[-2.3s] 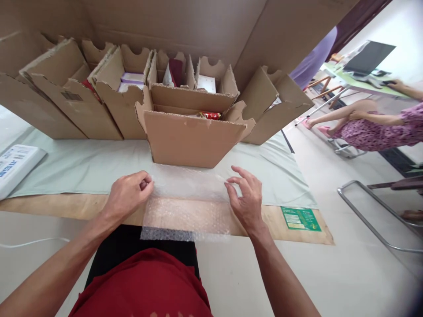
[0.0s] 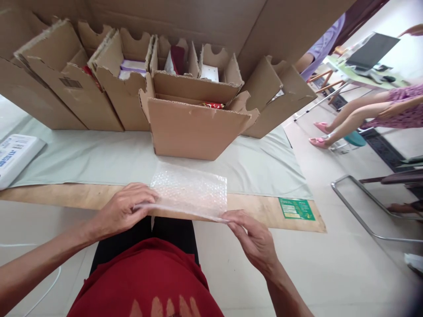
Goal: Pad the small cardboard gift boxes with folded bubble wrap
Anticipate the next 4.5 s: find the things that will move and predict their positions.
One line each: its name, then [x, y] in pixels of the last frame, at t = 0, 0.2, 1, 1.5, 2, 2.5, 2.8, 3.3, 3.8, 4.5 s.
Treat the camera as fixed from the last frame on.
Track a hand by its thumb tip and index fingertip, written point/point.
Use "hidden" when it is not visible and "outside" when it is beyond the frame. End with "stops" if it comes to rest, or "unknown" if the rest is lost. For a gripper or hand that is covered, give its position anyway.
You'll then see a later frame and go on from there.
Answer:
bubble wrap sheet: [189, 194] [191, 194] [190, 199] [183, 212] [186, 187] [186, 187] [187, 187] [186, 187] [184, 185] [218, 192]
left hand: [150, 204]/[156, 204] [155, 191]/[153, 197] [157, 176]/[153, 181] [180, 210]/[189, 203] [171, 204]/[174, 180] [170, 197]/[175, 180] [172, 211]/[177, 200] [170, 194]/[175, 189] [168, 197]/[167, 184] [200, 195]/[204, 158]
right hand: [229, 220]/[220, 221] [231, 202]/[229, 204] [221, 202]/[218, 193] [192, 245]/[185, 239] [200, 217]/[198, 190] [192, 223]/[184, 208] [195, 211]/[184, 207] [199, 204]/[198, 195] [194, 193]/[185, 189] [231, 185]/[227, 181]

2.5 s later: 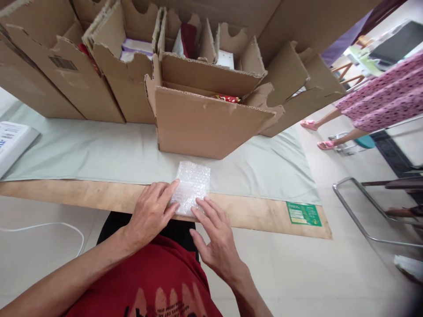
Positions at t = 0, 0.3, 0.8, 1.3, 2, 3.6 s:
bubble wrap sheet: [192, 188] [192, 187] [191, 188] [189, 185] [229, 200] hidden
cardboard box with snack packets: [207, 117] [207, 117] [207, 117] [207, 117] [207, 117] [215, 117]
left hand: [175, 198]/[181, 181] [176, 213]/[183, 202] [175, 196]/[180, 191] [173, 199]/[172, 184] [211, 205]/[220, 165] [189, 138]/[206, 114]
right hand: [197, 228]/[190, 212] [200, 214]/[189, 210] [207, 210]/[206, 201] [201, 196]/[191, 192] [248, 196]/[244, 191] [257, 126]/[256, 120]

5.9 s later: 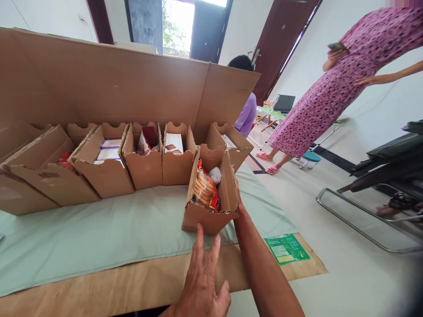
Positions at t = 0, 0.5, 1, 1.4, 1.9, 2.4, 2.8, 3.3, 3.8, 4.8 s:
cardboard box with snack packets: [211, 195] [219, 185] [212, 169] [204, 146] stops
cardboard box with white carton: [178, 155] [178, 155] [178, 155] [178, 155] [178, 155] [176, 170] [192, 207] [192, 210] [191, 204] [190, 192]
left hand: [216, 284]/[218, 237] [227, 268]/[233, 229] [225, 226]/[223, 194] [215, 214]/[218, 195] [166, 238]/[172, 231] [150, 229]/[152, 212] [169, 255]/[157, 218] [172, 253]/[166, 220] [166, 251]/[161, 220] [172, 233]/[167, 206]

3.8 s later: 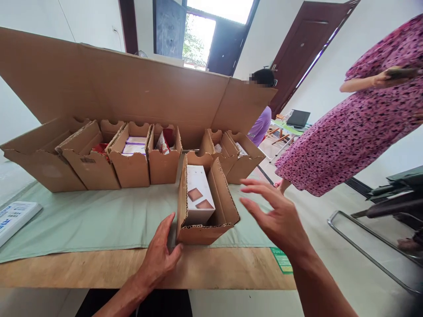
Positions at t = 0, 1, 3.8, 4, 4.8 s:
cardboard box with white carton: [204, 203] [203, 191] [196, 175] stops
bubble wrap sheet: hidden hidden outside outside [143, 230]
left hand: [177, 242]/[174, 213] [183, 227]/[181, 201] outside outside [157, 266]/[151, 270]
right hand: [240, 200]/[239, 195] [204, 226]/[205, 214] unknown

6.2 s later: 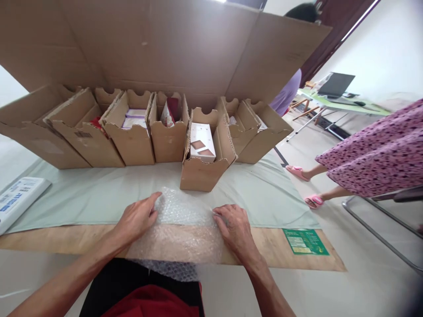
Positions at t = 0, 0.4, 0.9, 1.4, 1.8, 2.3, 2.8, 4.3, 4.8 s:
cardboard box with white carton: [206, 152] [206, 152] [205, 137] stops
bubble wrap sheet: [180, 233] [189, 230] [189, 230] [182, 228] [186, 230] [189, 233] [190, 223] [186, 217] [185, 215]
left hand: [153, 210]/[161, 194] [170, 191]/[167, 172] [181, 171]/[180, 156] [171, 232]/[167, 204] [158, 290]/[175, 242] [157, 236]/[156, 244] [155, 221]/[158, 212] [177, 258]/[179, 213] [172, 225]/[175, 208]
right hand: [216, 212]/[211, 213] [221, 192]/[222, 179] [219, 170]/[216, 163] [205, 228]/[207, 207] [210, 278]/[208, 246] [226, 253]/[223, 252] [219, 219]/[219, 209] [209, 251]/[197, 227] [194, 250]/[200, 222]

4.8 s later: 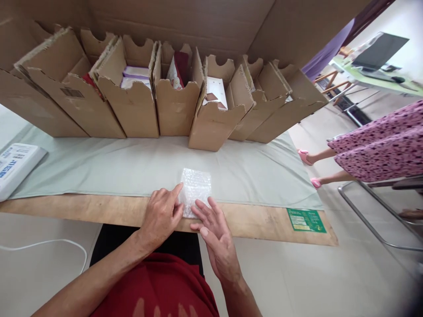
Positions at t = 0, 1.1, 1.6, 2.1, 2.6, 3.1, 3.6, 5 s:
cardboard box with white carton: [217, 107] [217, 107] [217, 107] [217, 107] [226, 105] [224, 100] [226, 104] [222, 102]
bubble wrap sheet: [195, 193] [186, 191] [195, 206] [258, 155] [230, 100] hidden hidden hidden
left hand: [179, 201]/[184, 185] [178, 194]/[178, 182] [189, 205]/[187, 174] [209, 150]/[218, 118] [209, 124]/[218, 125] [208, 125]/[220, 123] [200, 128]/[211, 117] [211, 152]/[199, 133]
right hand: [203, 226]/[209, 200] [199, 204]/[193, 197] [203, 214]/[204, 185] [275, 159]/[276, 155] [240, 97]/[235, 96] [216, 114]/[213, 118] [240, 97]/[231, 103] [222, 142]/[224, 131]

